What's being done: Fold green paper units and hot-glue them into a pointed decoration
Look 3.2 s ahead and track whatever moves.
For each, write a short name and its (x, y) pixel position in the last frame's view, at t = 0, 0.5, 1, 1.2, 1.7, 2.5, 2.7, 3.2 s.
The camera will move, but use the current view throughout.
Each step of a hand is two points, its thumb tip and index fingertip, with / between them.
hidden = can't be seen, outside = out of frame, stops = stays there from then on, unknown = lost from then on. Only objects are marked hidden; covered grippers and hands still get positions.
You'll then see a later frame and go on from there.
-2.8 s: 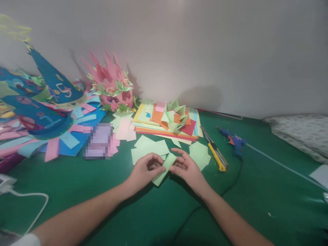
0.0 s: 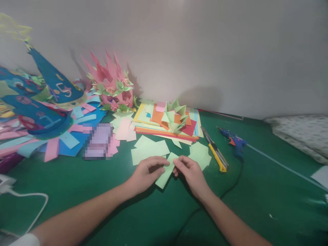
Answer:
light green folded paper strip: (167, 171) (167, 171) (166, 170) (165, 170) (165, 171) (166, 167) (166, 168) (166, 164)
left hand: (165, 169)/(170, 165) (165, 170)/(171, 165) (163, 168)/(171, 162) (163, 168)/(170, 162) (163, 168)/(171, 162) (164, 166)/(169, 158) (164, 165)/(169, 157) (164, 163)/(167, 155)
right hand: (173, 159)/(176, 167) (173, 159)/(178, 168) (173, 159)/(176, 164) (174, 157)/(174, 161) (173, 158)/(176, 164) (170, 161)/(173, 170) (170, 161)/(172, 171) (168, 165)/(171, 175)

